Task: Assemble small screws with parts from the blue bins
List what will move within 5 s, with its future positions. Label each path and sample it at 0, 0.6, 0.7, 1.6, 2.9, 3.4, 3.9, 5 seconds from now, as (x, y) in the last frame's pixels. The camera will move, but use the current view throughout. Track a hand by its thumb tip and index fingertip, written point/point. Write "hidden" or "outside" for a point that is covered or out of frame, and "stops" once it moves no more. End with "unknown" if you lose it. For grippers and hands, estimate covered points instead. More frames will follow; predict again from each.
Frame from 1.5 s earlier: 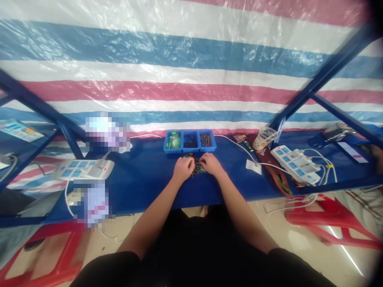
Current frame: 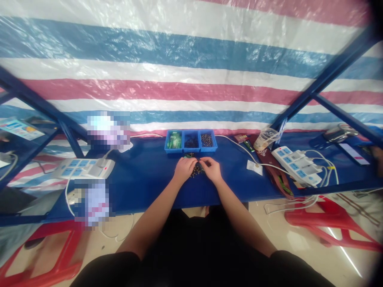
right hand: (202, 161)/(201, 160) (202, 162)/(201, 159) (202, 162)/(201, 159) (202, 162)/(201, 160) (202, 162)/(201, 159) (202, 162)/(201, 160) (202, 162)/(201, 160) (200, 154)/(197, 152)

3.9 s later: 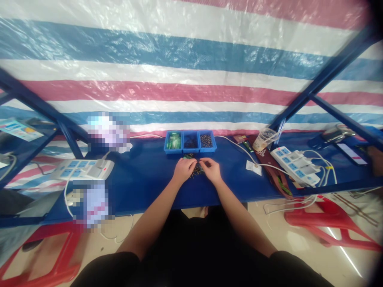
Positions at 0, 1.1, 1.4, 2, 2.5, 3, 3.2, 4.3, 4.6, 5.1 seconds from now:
left hand: (195, 163)/(197, 162) (192, 162)/(193, 161) (188, 160)/(189, 161) (182, 157)/(183, 157) (182, 157)/(183, 158) (184, 158)/(184, 158) (184, 159)/(185, 158) (195, 164)/(196, 162) stops
right hand: (202, 162)/(201, 160) (199, 155)/(197, 153) (196, 157)/(194, 156) (191, 157)/(189, 154) (187, 156)/(188, 156) (188, 157)/(188, 158) (188, 158)/(189, 158) (201, 162)/(199, 160) stops

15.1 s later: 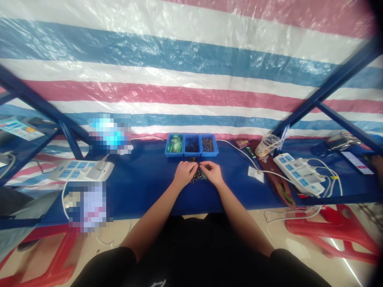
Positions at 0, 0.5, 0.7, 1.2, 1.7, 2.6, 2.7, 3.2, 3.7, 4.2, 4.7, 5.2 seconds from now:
small black plastic part: (199, 164) (199, 165) (199, 165) (198, 164) (198, 164) (199, 164) (199, 165) (198, 151) hidden hidden hidden hidden
right hand: (202, 167)/(201, 164) (202, 167)/(201, 165) (202, 167)/(201, 164) (202, 167)/(201, 164) (202, 167)/(201, 164) (202, 167)/(201, 164) (202, 166)/(201, 164) (198, 153)/(198, 149) (195, 161)/(193, 158) (194, 162)/(196, 161) (201, 161)/(201, 161) (201, 167)/(200, 165)

